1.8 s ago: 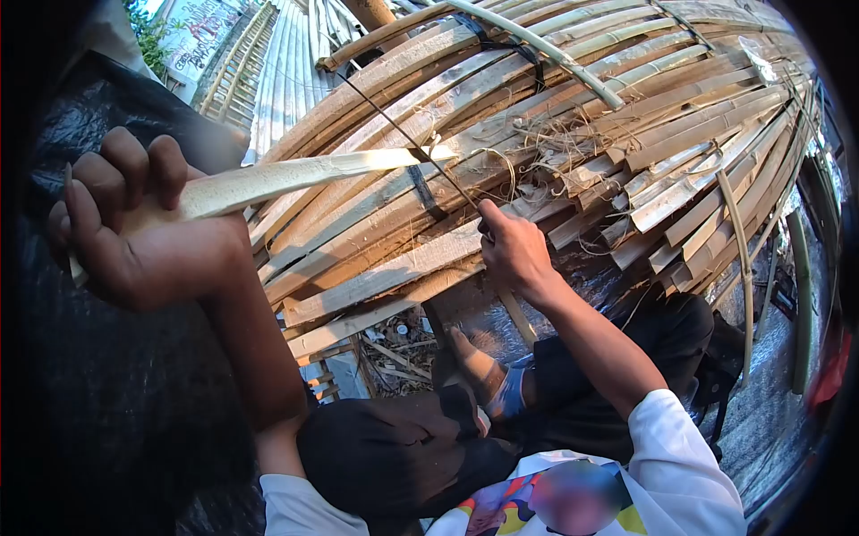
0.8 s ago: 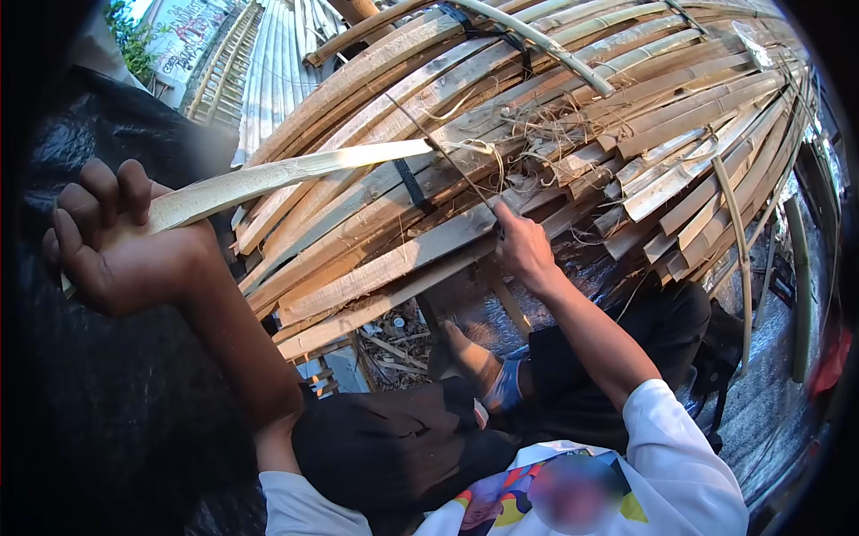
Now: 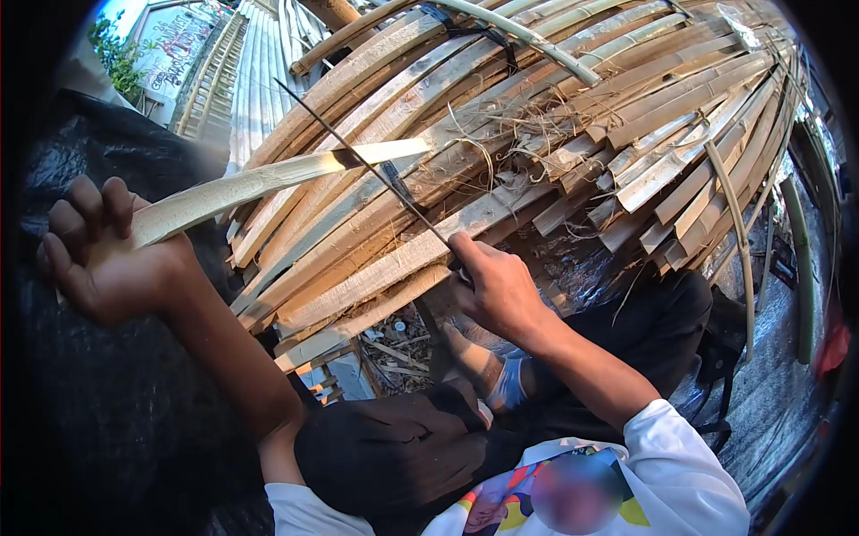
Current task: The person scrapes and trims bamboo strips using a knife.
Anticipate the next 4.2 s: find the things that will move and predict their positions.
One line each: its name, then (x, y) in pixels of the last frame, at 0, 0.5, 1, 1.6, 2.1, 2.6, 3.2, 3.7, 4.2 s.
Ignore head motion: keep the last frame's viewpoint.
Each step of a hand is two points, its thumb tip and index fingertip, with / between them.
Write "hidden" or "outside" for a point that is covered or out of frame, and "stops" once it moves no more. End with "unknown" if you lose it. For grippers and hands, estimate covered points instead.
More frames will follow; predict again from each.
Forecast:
long-bladed knife: (380, 176) (373, 173) (370, 167) (437, 161) (451, 165) (281, 183) (322, 167) (330, 155) (352, 141)
pale bamboo strip: (258, 182) (268, 198) (257, 199) (234, 204) (236, 204) (245, 198) (219, 223) (210, 220) (219, 214)
left hand: (55, 221)/(77, 254) (56, 283)/(81, 296) (49, 270)/(77, 304) (61, 248)/(84, 283) (59, 251)/(81, 290) (52, 276)/(79, 302) (56, 285)/(77, 310) (61, 276)/(86, 307) (56, 264)/(80, 297)
right hand: (461, 274)/(460, 246) (447, 251)/(439, 230) (457, 245)/(448, 224) (500, 237)/(492, 215) (507, 237)/(498, 211) (406, 280)/(392, 245) (436, 244)/(421, 227) (432, 225)/(417, 205) (449, 218)/(437, 197)

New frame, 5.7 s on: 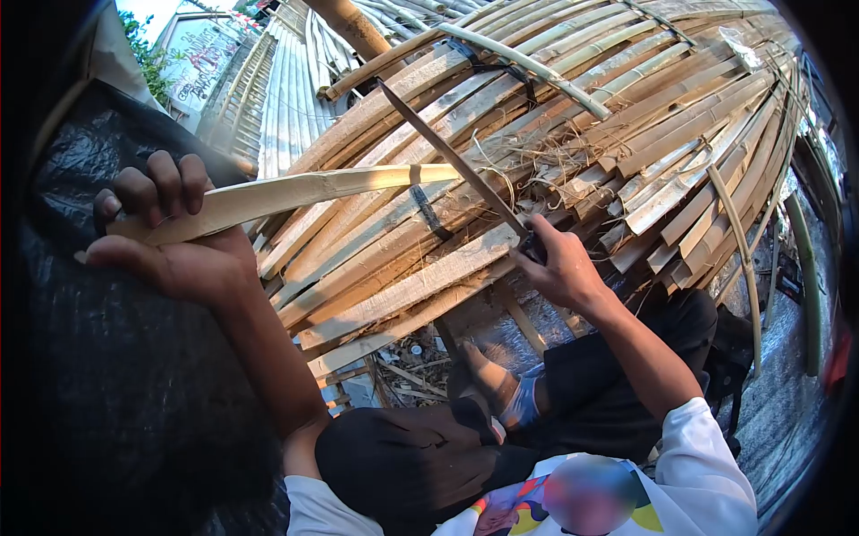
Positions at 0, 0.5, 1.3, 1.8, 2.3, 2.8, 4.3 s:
long-bladed knife: (463, 169) (394, 165) (354, 164) (438, 168) (443, 172) (410, 179) (538, 267)
pale bamboo strip: (289, 192) (295, 206) (306, 184) (307, 180) (284, 197) (276, 207) (350, 246)
left hand: (87, 270)/(131, 217) (92, 316)/(144, 265) (83, 283)/(134, 226) (84, 255)/(131, 221) (97, 256)/(141, 237) (98, 266)/(146, 251) (256, 303)/(256, 318)
right hand: (522, 255)/(529, 229) (453, 254)/(464, 235) (431, 265)/(445, 239) (474, 243)/(491, 231) (461, 223)/(461, 230) (426, 229)/(428, 246) (545, 332)/(555, 330)

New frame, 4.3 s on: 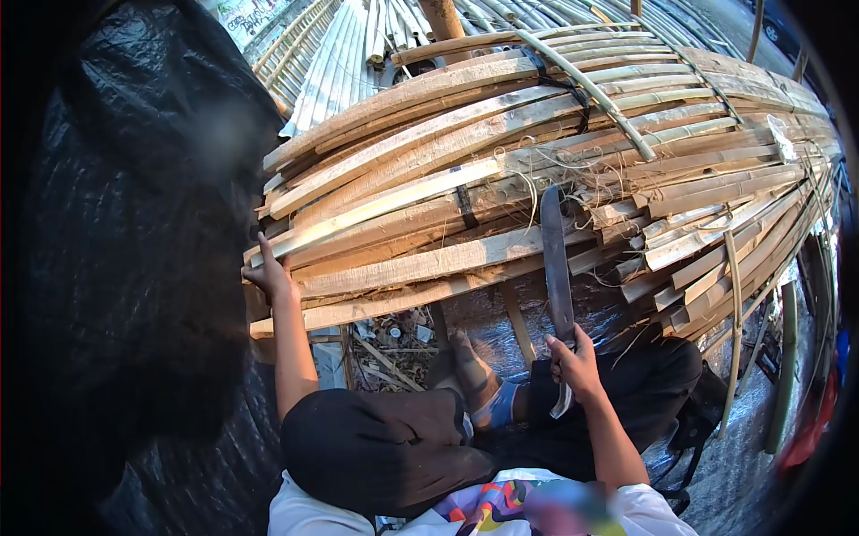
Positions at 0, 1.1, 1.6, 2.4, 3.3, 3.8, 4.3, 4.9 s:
long-bladed knife: (557, 275) (548, 288) (549, 285) (547, 282) (440, 158) (420, 162) (409, 149) (386, 117)
yellow-green bamboo strip: hidden hidden (422, 247) (344, 140) (354, 89) (352, 120) (349, 132) (365, 119)
left hand: (264, 234)/(257, 251) (431, 262)/(421, 244) (438, 254)/(426, 243) (274, 49)/(309, 52) (238, 16)/(289, 23) (198, 83)/(267, 77) (192, 127)/(264, 113) (215, 102)/(293, 93)
right hand: (549, 338)/(557, 339) (538, 345)/(545, 343) (538, 344)/(546, 344) (538, 353)/(546, 348) (456, 244)/(466, 220) (464, 252)/(463, 229) (466, 232)/(461, 212) (461, 204)/(451, 183)

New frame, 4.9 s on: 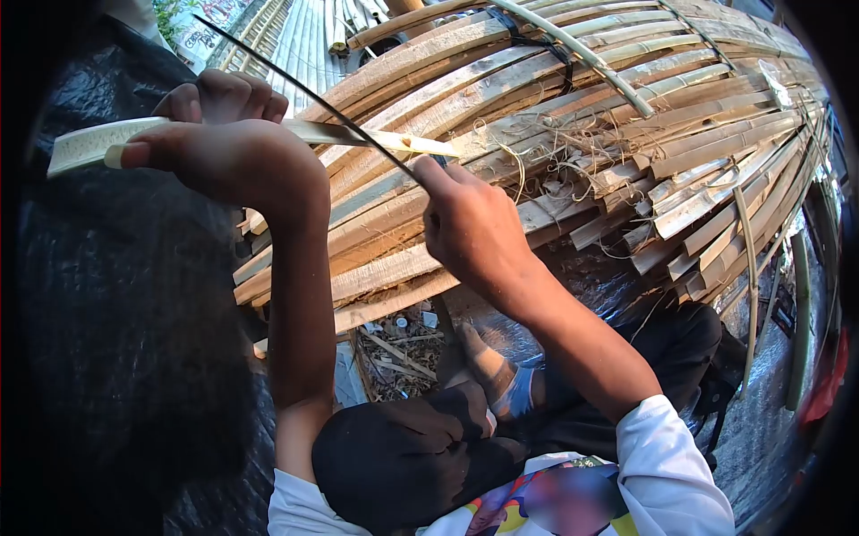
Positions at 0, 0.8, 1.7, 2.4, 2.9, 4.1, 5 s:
long-bladed knife: (336, 114) (411, 126) (404, 137) (424, 140) (428, 146) (484, 186) (364, 138)
yellow-green bamboo strip: (295, 131) (322, 129) (306, 146) (296, 149) (304, 148) (318, 140) (344, 159)
left hand: (111, 175)/(205, 123) (114, 185)/(212, 113) (117, 196)/(188, 151) (112, 205)/(191, 159) (116, 203)/(194, 159) (112, 184)/(194, 140) (141, 302)/(215, 162)
right hand: (441, 199)/(425, 177) (477, 203)/(467, 181) (473, 206)/(461, 186) (487, 203)/(483, 192) (497, 223)/(492, 207) (530, 263)/(530, 241) (467, 221)/(455, 198)

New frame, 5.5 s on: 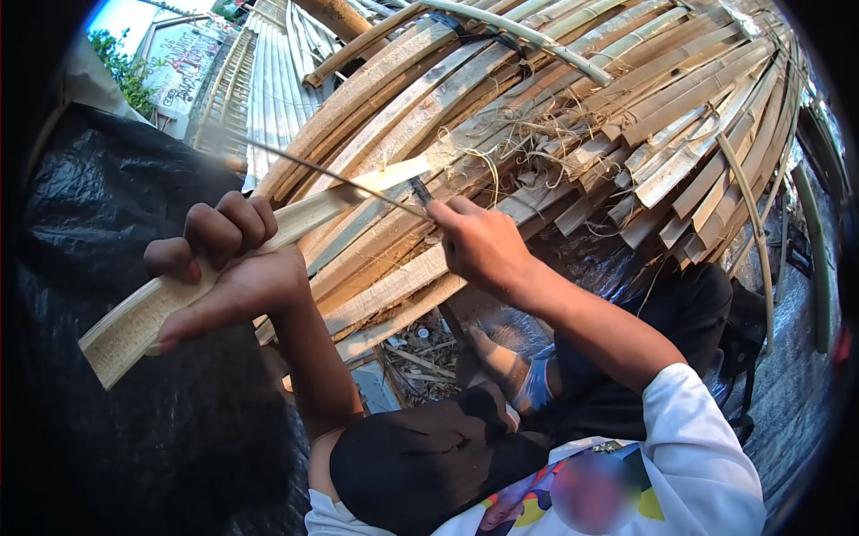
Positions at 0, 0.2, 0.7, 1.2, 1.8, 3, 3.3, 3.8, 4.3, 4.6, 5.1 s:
long-bladed knife: (346, 181) (383, 160) (347, 179) (359, 175) (438, 170) (513, 240) (517, 243) (432, 168) (370, 157) (373, 156) (422, 170)
yellow-green bamboo strip: (289, 224) (285, 221) (277, 222) (282, 216) (274, 218) (264, 142) (238, 117) (261, 137) (270, 161) (250, 179) (270, 186)
left hand: (157, 361)/(192, 250) (153, 358)/(190, 251) (146, 350)/(182, 251) (145, 345)/(190, 244) (142, 341)/(181, 246) (131, 144)/(173, 123) (158, 84)/(178, 83) (153, 109)/(165, 105) (150, 115)/(185, 119) (129, 150)/(181, 161) (149, 129)/(202, 142)
right hand: (455, 231)/(439, 217) (471, 218)/(458, 202) (457, 226)/(441, 213) (474, 228)/(463, 215) (517, 237)/(512, 220) (549, 312)/(552, 293) (551, 313)/(550, 289) (478, 283)/(482, 242) (425, 247)/(435, 220) (425, 235)/(438, 214) (452, 231)/(465, 213)

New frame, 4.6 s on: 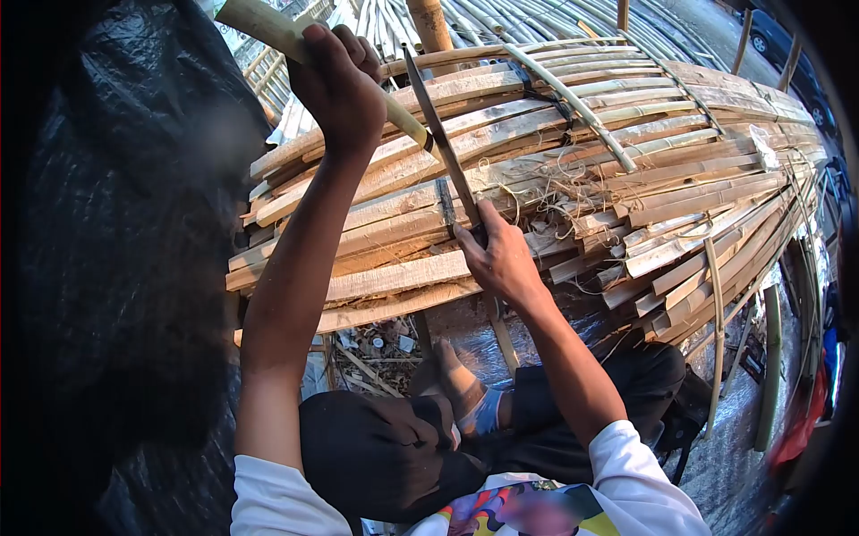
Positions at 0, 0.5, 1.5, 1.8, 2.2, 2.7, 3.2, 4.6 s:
long-bladed knife: (447, 151) (470, 182) (445, 162) (451, 173) (446, 167) (443, 161) (447, 150) (432, 123)
yellow-green bamboo strip: (389, 109) (415, 120) (357, 80) (360, 93) (381, 107) (387, 112) (391, 108) (393, 116)
left hand: (314, 15)/(331, 59) (361, 14)/(369, 57) (329, 30)/(346, 50) (308, 36)/(324, 47) (311, 38)/(342, 76) (306, 38)/(333, 58) (342, 44)/(360, 80) (310, 70)/(358, 90)
right hand: (462, 230)/(477, 218) (476, 240)/(489, 231) (446, 252)/(463, 241) (449, 250)/(463, 242) (442, 247)/(454, 233) (441, 243)/(454, 225) (451, 235)/(467, 226) (443, 217)/(459, 208)

